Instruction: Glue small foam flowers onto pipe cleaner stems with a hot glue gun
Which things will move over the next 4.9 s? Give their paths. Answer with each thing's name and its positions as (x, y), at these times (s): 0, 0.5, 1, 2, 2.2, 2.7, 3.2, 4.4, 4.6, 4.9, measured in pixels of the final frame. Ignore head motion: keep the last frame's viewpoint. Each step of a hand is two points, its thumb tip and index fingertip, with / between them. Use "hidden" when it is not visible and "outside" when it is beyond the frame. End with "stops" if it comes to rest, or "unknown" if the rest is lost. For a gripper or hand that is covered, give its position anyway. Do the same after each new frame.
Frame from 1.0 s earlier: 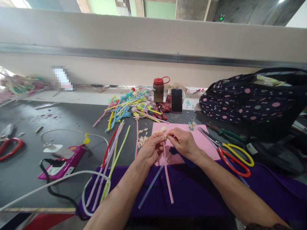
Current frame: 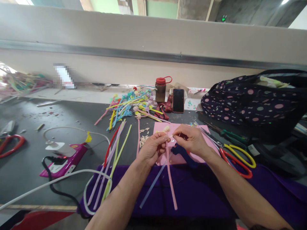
pink pipe cleaner with cream flower: (169, 169) (157, 173) (154, 174) (156, 177) (155, 178) (154, 178) (154, 176) (166, 158) (168, 158) (161, 158)
left hand: (170, 138)/(166, 139) (172, 141)/(169, 143) (173, 143)/(171, 145) (174, 144)/(171, 144) (174, 144)/(170, 144) (173, 143)/(170, 144) (172, 141)/(169, 142) (169, 138)/(157, 118) stops

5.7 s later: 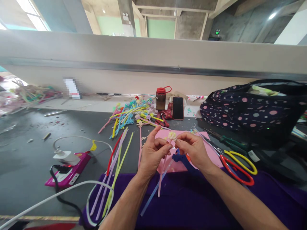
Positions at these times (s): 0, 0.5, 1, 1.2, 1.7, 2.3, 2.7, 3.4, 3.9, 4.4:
pink pipe cleaner with cream flower: (164, 165) (163, 165) (158, 170) (157, 171) (157, 172) (158, 169) (154, 170) (156, 168) (168, 163) (167, 166)
left hand: (171, 146)/(160, 127) (172, 146)/(162, 128) (172, 146)/(163, 128) (172, 146)/(163, 128) (171, 147)/(164, 128) (170, 144)/(162, 128) (165, 141)/(163, 131) (160, 138)/(158, 129) (162, 140)/(162, 132) (157, 138)/(157, 132)
right hand: (177, 142)/(176, 143) (178, 141)/(178, 144) (177, 140)/(178, 144) (177, 140)/(178, 145) (176, 139)/(177, 144) (180, 135)/(176, 143) (178, 137)/(176, 143) (167, 149)/(167, 155) (165, 150)/(166, 158) (163, 154)/(165, 162)

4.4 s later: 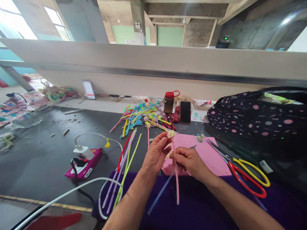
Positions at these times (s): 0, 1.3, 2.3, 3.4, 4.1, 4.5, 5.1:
pink pipe cleaner with cream flower: (176, 167) (180, 163) (164, 162) (145, 163) (144, 164) (144, 165) (160, 160)
left hand: (166, 139)/(166, 134) (173, 142)/(174, 142) (162, 136)/(161, 137) (150, 132)/(148, 135) (149, 132)/(148, 135) (149, 132)/(149, 135) (167, 138)/(167, 142)
right hand: (172, 156)/(174, 163) (175, 152)/(178, 160) (169, 184)/(171, 193) (157, 138)/(155, 139) (157, 133)/(153, 133) (158, 134)/(154, 135) (178, 146)/(174, 142)

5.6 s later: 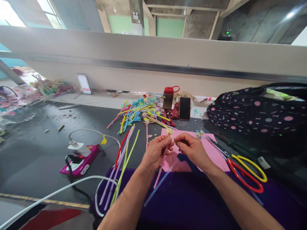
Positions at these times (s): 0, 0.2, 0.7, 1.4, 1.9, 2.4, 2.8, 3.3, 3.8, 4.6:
left hand: (172, 139)/(171, 141) (173, 140)/(171, 141) (175, 141)/(171, 141) (176, 140)/(175, 144) (177, 141)/(176, 145) (176, 140)/(176, 144) (176, 140)/(175, 144) (175, 139)/(173, 143) (176, 140)/(176, 146) (177, 141)/(176, 146)

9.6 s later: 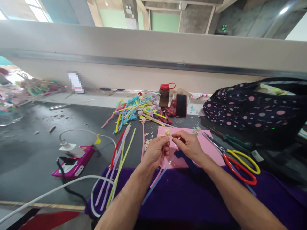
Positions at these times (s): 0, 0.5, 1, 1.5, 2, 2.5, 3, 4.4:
pink pipe cleaner with cream flower: (162, 161) (152, 157) (150, 156) (149, 160) (157, 137) (159, 135) (160, 135) (146, 161)
blue hot glue gun: (183, 156) (181, 152) (182, 151) (190, 141) (184, 149) (183, 149) (181, 148) (180, 149)
left hand: (171, 137)/(169, 142) (161, 133)/(158, 138) (157, 132)/(156, 137) (160, 135)/(158, 139) (160, 135)/(161, 140) (160, 136)/(161, 140) (160, 136)/(162, 140) (157, 133)/(157, 137)
right hand: (175, 139)/(173, 140) (180, 160)/(187, 153) (184, 160)/(191, 159) (192, 148)/(182, 144) (188, 158)/(179, 163) (186, 157)/(182, 168) (184, 157)/(179, 159) (182, 162)/(184, 159)

